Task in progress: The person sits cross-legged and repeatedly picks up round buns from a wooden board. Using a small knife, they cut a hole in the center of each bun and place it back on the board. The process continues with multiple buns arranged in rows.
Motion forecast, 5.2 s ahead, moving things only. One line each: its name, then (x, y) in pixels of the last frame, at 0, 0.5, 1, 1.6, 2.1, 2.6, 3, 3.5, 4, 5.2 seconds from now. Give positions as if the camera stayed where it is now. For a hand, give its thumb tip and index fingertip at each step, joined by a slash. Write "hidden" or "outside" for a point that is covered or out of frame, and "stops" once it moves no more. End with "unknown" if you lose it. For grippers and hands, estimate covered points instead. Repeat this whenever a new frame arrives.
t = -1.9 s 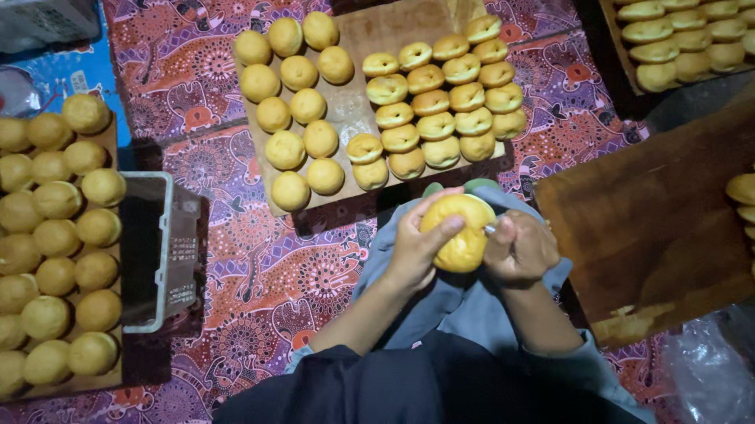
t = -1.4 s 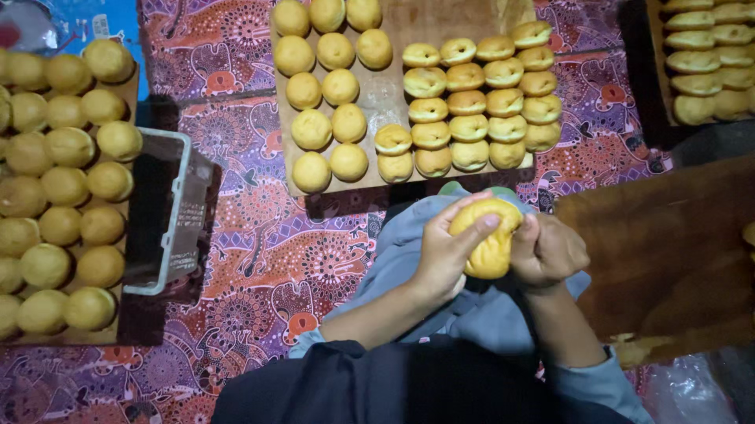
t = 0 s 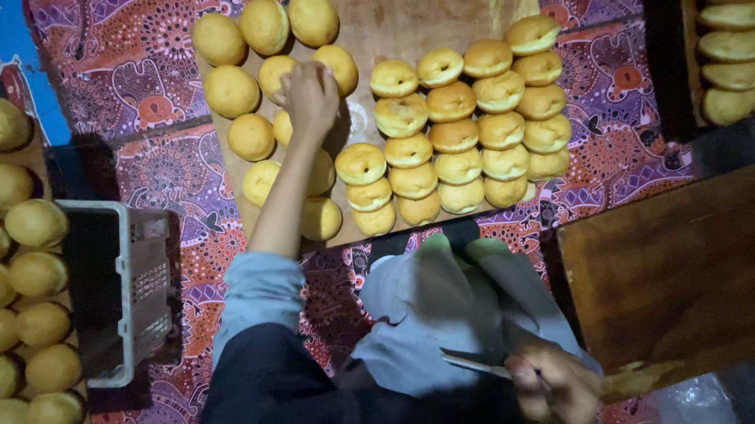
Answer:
small metal knife: (481, 366) (484, 332) (493, 350) (511, 396) (525, 387) (530, 387) (515, 371) (499, 354) (501, 365) (499, 356)
round golden bun: (334, 71) (337, 138) (423, 335) (455, 374) (472, 390) (477, 384) (481, 401) (348, 151) (349, 122) (353, 120)
round golden bun: (313, 19) (313, 19) (313, 19) (313, 19) (313, 19) (313, 19) (313, 19) (313, 19) (313, 19) outside
left hand: (331, 74)/(321, 70) (325, 129)/(305, 108) (406, 315)/(403, 282) (443, 332)/(456, 321) (467, 350)/(476, 328) (476, 346)/(487, 321) (506, 409)/(491, 333) (348, 172)/(353, 125) (337, 137)/(347, 106) (304, 3)/outside
right hand: (514, 358)/(520, 360) (502, 332)/(502, 323) (501, 356)/(506, 350) (504, 375)/(512, 387) (499, 366)/(506, 376) (508, 362)/(510, 370) (523, 343)/(523, 351) (530, 343)/(526, 347) (523, 356)/(537, 353) (517, 344)/(535, 345)

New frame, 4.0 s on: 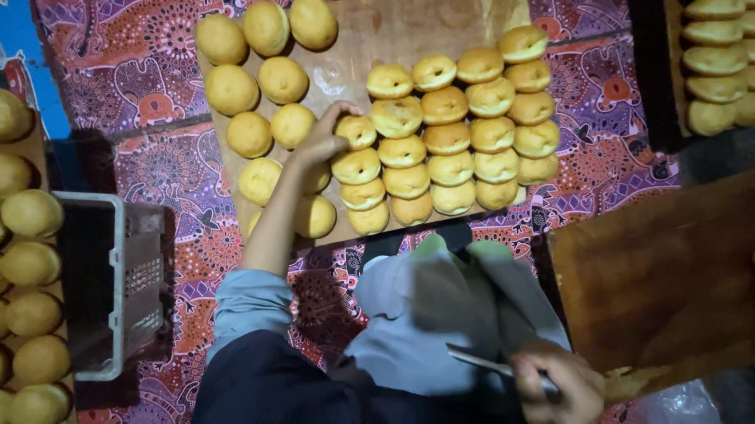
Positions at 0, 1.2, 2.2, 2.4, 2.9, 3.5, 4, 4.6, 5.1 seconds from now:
small metal knife: (495, 366) (494, 356) (517, 318) (505, 338) (483, 359) (491, 387) hidden hidden (538, 359)
round golden bun: (313, 22) (311, 14) (418, 259) (431, 286) (425, 315) (460, 345) (470, 353) (481, 349) (394, 277)
left hand: (343, 145)/(353, 116) (316, 20)/outside (410, 280)/(390, 226) (405, 280)/(419, 248) (414, 298)/(428, 276) (457, 324)/(472, 306) (472, 329)/(479, 308) (475, 323)/(479, 296) (402, 303)/(399, 241)
right hand: (517, 358)/(530, 355) (511, 345)/(528, 346) (535, 329)/(536, 320) (518, 344)/(525, 334) (497, 353)/(507, 359) (501, 380)/(508, 382) (503, 353)/(507, 361) (513, 336)/(517, 348) (590, 351)/(558, 350)

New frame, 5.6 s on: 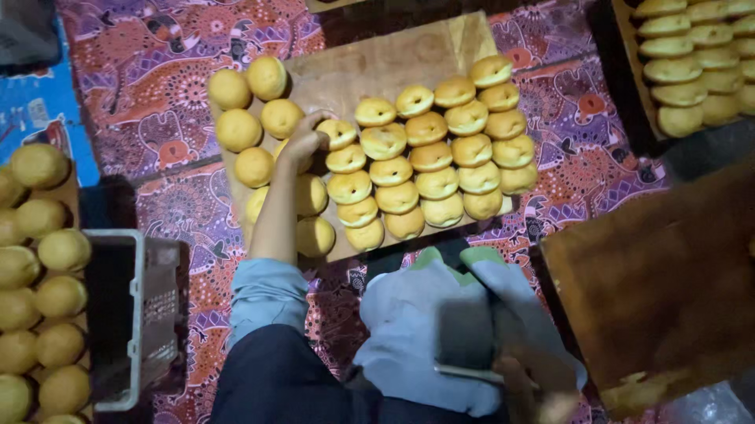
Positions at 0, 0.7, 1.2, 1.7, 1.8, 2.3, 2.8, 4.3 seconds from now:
small metal knife: (478, 375) (481, 373) (483, 375) (481, 375) (484, 374) (484, 347) (463, 333) (457, 383)
round golden bun: (314, 237) (314, 237) (314, 237) (314, 237) (314, 237) (318, 232) (326, 256) (411, 363)
left hand: (326, 145)/(337, 121) (369, 237)/(340, 223) (364, 244)/(344, 227) (372, 212)/(334, 189) (369, 214)/(334, 192) (326, 245)/(294, 233) (329, 261)/(306, 245) (415, 366)/(412, 318)
right hand: (510, 360)/(510, 358) (497, 353)/(498, 362) (504, 360)/(503, 368) (505, 359)/(502, 366) (507, 358)/(504, 362) (506, 331)/(500, 343) (478, 321)/(483, 322) (452, 364)/(459, 370)

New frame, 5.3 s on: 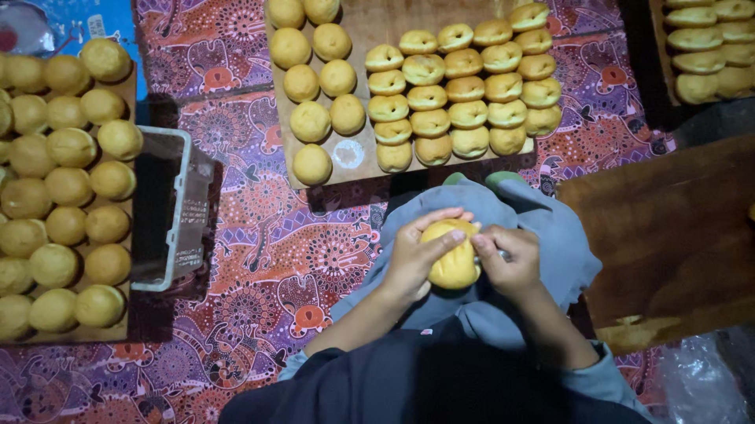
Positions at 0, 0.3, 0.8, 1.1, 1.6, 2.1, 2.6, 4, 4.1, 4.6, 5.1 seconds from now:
small metal knife: (495, 251) (499, 246) (495, 241) (496, 223) (500, 203) (483, 209) (484, 215) (486, 258) (487, 262) (495, 253) (501, 239)
round golden bun: (452, 253) (452, 241) (446, 233) (401, 218) (356, 162) stops
round golden bun: (347, 114) (347, 114) (347, 114) (347, 114) (347, 114) (347, 114) (343, 114) (445, 256) (446, 253) (465, 254) (473, 247)
left hand: (460, 234)/(462, 211) (461, 225)/(460, 204) (471, 249)/(451, 199) (411, 249)/(413, 188) (351, 187)/(369, 150) (359, 184)/(361, 143) (349, 122)/(326, 105) (454, 251)/(458, 224) (449, 243)/(454, 219) (470, 235)/(470, 220) (476, 225)/(477, 210)
right hand: (477, 235)/(479, 247) (481, 222)/(483, 234) (481, 210)/(482, 219) (515, 202)/(508, 212) (521, 203)/(517, 201) (510, 204)/(503, 205) (506, 211)/(502, 213) (473, 253)/(487, 266) (495, 242)/(501, 260) (508, 235)/(508, 243) (509, 216)/(509, 227)

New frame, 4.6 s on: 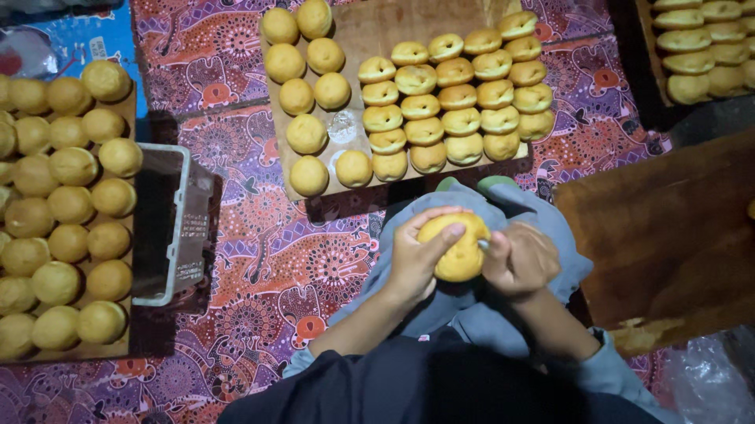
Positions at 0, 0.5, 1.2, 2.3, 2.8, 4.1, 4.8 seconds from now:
small metal knife: (485, 245) (491, 231) hidden (488, 215) (490, 214) (492, 231) (502, 238)
round golden bun: (455, 246) (463, 239) (450, 230) (350, 140) stops
round golden bun: (332, 91) (332, 91) (332, 91) (332, 91) (333, 84) (452, 215) (465, 232)
left hand: (460, 228)/(461, 213) (466, 218)/(468, 203) (469, 268)/(451, 201) (349, 151)/(360, 132) (335, 90)/(314, 75) (454, 197)/(461, 187) (472, 200)/(482, 193)
right hand: (497, 226)/(498, 235) (498, 208)/(499, 220) (479, 203)/(479, 213) (507, 188)/(502, 202) (509, 188)/(503, 203) (492, 214)/(495, 227) (485, 217)/(487, 228)

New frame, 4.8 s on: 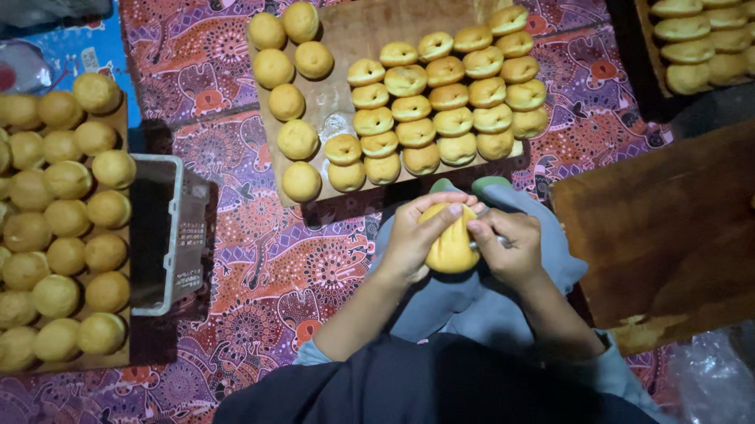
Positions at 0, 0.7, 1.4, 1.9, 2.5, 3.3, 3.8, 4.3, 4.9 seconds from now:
small metal knife: (490, 241) (483, 230) (477, 218) (476, 221) (474, 230) (467, 214) (475, 246) (485, 245) (498, 244)
round golden bun: (449, 238) (450, 230) (335, 131) (339, 124) (333, 125) stops
round golden bun: (314, 60) (314, 60) (314, 60) (314, 60) (304, 56) (406, 185) (443, 226) (450, 228) (453, 242)
left hand: (457, 205)/(467, 197) (446, 203)/(452, 194) (337, 151)/(340, 114) (330, 136)/(347, 109) (310, 59)/(276, 40) (385, 166)/(391, 154) (453, 207)/(458, 194) (454, 199)/(463, 188) (458, 215)/(468, 200)
right hand: (471, 221)/(474, 232) (482, 203)/(484, 213) (497, 191)/(497, 205) (488, 198)/(491, 204) (484, 210)/(491, 215) (471, 218)/(481, 213) (466, 232)/(475, 238) (482, 228)/(484, 236) (476, 223)/(481, 235)

